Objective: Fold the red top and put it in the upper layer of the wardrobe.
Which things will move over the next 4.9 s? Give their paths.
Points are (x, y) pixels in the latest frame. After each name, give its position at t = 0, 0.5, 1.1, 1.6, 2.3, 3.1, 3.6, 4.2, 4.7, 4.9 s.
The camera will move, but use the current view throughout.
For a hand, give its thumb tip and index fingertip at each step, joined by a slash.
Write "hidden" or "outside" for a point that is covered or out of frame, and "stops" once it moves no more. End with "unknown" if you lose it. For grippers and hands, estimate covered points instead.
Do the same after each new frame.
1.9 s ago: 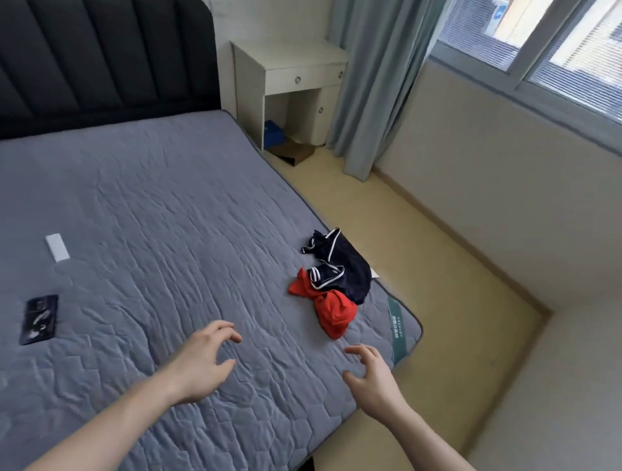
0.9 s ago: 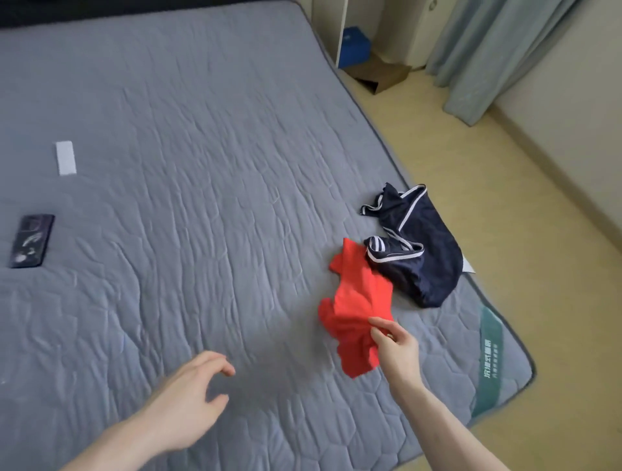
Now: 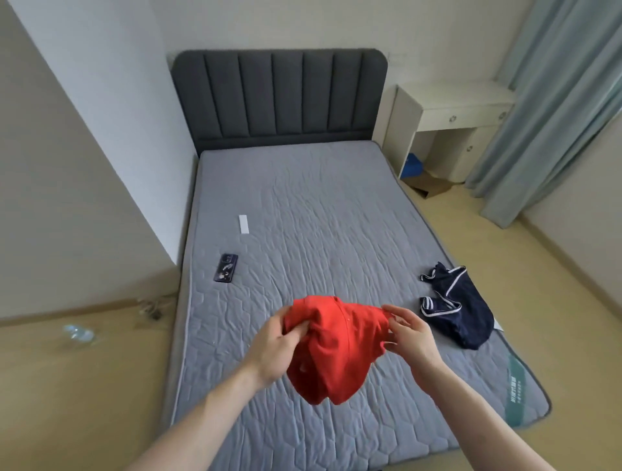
red top: (333, 347) (282, 369) (260, 375) (226, 392) (273, 406) (282, 345) (295, 241) (298, 331) (303, 366) (303, 370)
left hand: (311, 323)/(314, 316) (278, 309)/(286, 329) (209, 314)/(216, 316) (230, 309)/(242, 314) (214, 398)/(197, 361) (201, 305)/(204, 305) (207, 204)/(213, 197) (250, 374)/(253, 368) (252, 423)/(250, 416) (256, 406)/(242, 408)
right hand: (386, 322)/(379, 312) (321, 358)/(310, 350) (345, 374)/(342, 352) (277, 392)/(270, 396) (305, 389)/(321, 357) (351, 324)/(354, 323) (359, 215)/(354, 215) (335, 355)/(329, 352) (339, 387)/(344, 384) (343, 369)/(350, 369)

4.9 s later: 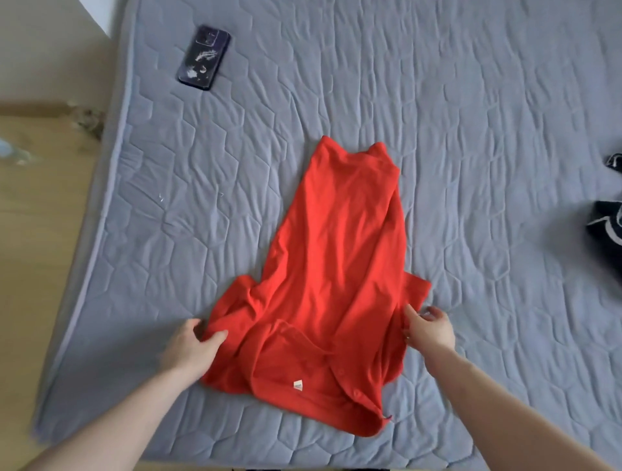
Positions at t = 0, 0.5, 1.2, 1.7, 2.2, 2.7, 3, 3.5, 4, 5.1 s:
red top: (326, 291) (338, 284) (393, 278) (390, 280) (381, 285) (374, 281) (368, 279) (379, 286) (383, 294) (368, 311)
left hand: (225, 332)/(203, 325) (196, 283)/(197, 291) (366, 297)/(352, 311) (422, 348)/(408, 315) (377, 399)/(383, 393) (350, 234)/(348, 225) (336, 222)/(332, 209) (337, 323)/(321, 327) (346, 382)/(344, 387) (321, 407)/(319, 417)
right hand: (405, 307)/(418, 309) (459, 352)/(454, 354) (470, 347)/(485, 349) (507, 361)/(507, 352) (440, 340)/(450, 324) (402, 256)/(407, 245) (374, 234)/(376, 229) (425, 295)/(443, 292) (435, 334)/(430, 322) (400, 390)/(395, 387)

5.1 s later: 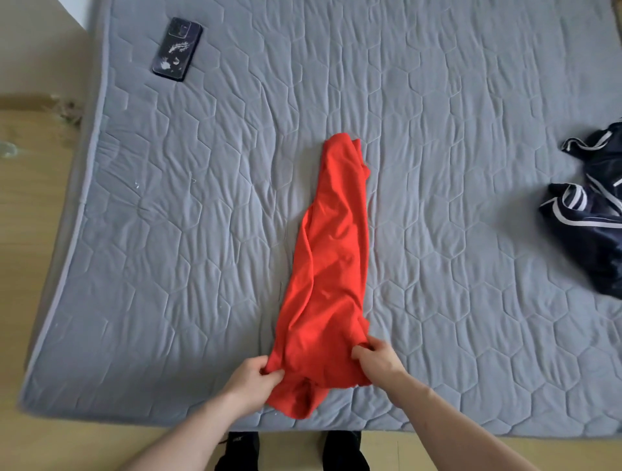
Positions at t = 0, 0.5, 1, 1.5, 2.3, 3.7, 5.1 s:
red top: (328, 286) (337, 300) (341, 225) (336, 216) (342, 274) (331, 318) (337, 357)
left hand: (282, 372)/(280, 380) (313, 343)/(296, 340) (311, 157)/(331, 173) (331, 225)/(308, 212) (317, 246)/(308, 216) (297, 291)/(289, 268) (270, 334)/(264, 307)
right hand: (355, 356)/(351, 354) (370, 344)/(368, 342) (402, 200)/(378, 219) (340, 235)/(377, 219) (384, 286)/(405, 281) (346, 280)/(354, 276) (392, 312)/(379, 310)

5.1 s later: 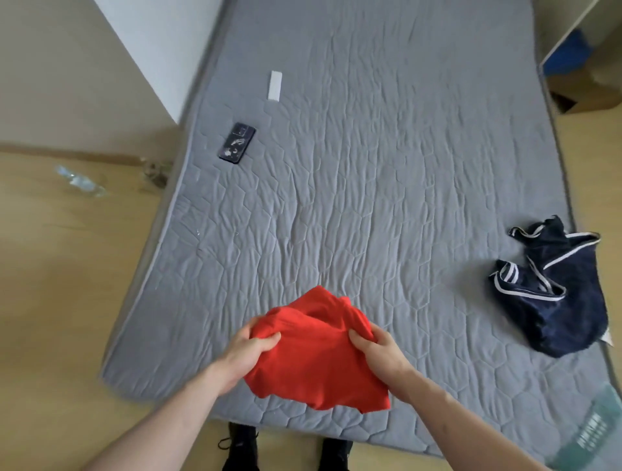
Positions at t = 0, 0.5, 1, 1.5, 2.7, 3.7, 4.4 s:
red top: (316, 354) outside hidden hidden hidden hidden hidden
left hand: (280, 337)/(278, 323) outside unknown
right hand: (349, 332)/(342, 331) outside/(13, 268) unknown

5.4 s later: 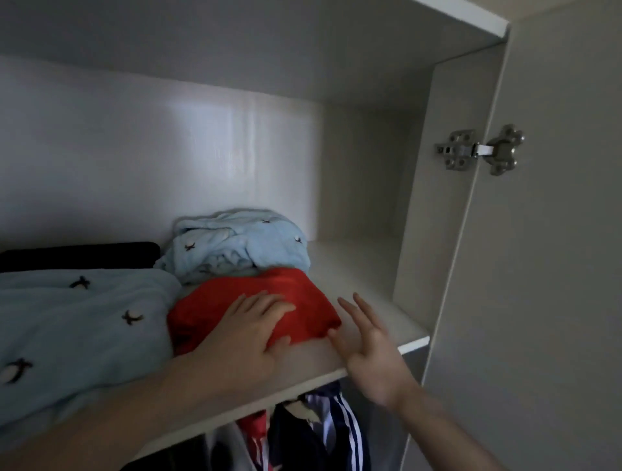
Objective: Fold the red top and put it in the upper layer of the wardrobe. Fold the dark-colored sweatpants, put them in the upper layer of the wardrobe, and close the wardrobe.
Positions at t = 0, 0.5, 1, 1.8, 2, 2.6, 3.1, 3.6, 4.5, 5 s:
left hand: (288, 335)/(297, 302) outside unknown

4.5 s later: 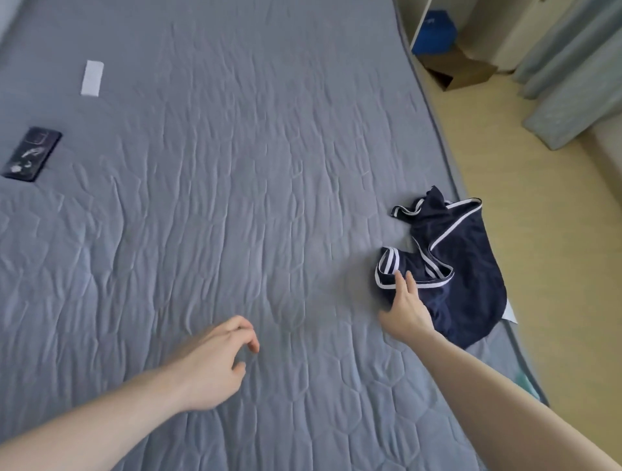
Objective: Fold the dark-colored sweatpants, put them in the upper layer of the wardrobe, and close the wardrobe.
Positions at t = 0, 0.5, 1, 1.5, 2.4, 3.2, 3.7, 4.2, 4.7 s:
dark navy sweatpants with white stripes: (452, 267) (414, 300) outside hidden hidden outside hidden hidden outside
left hand: (245, 355)/(257, 348) (215, 372)/(228, 361) unknown
right hand: (385, 315)/(398, 274) (372, 342)/(386, 358) unknown

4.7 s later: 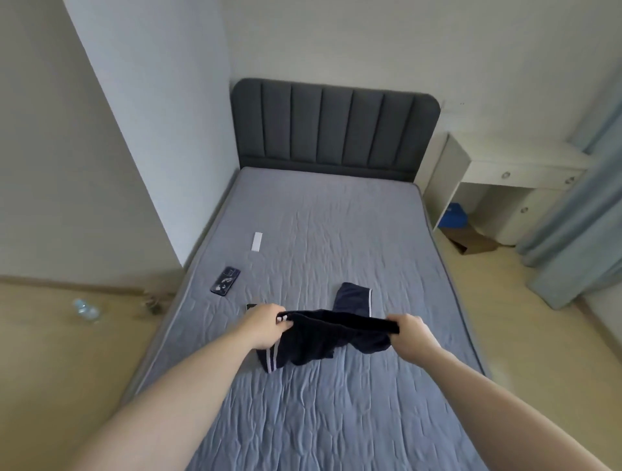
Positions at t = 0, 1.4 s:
dark navy sweatpants with white stripes: (326, 333) (345, 271)
left hand: (290, 320)/(281, 329) (300, 259)/(302, 254)
right hand: (403, 336)/(387, 338) (406, 274)/(389, 260)

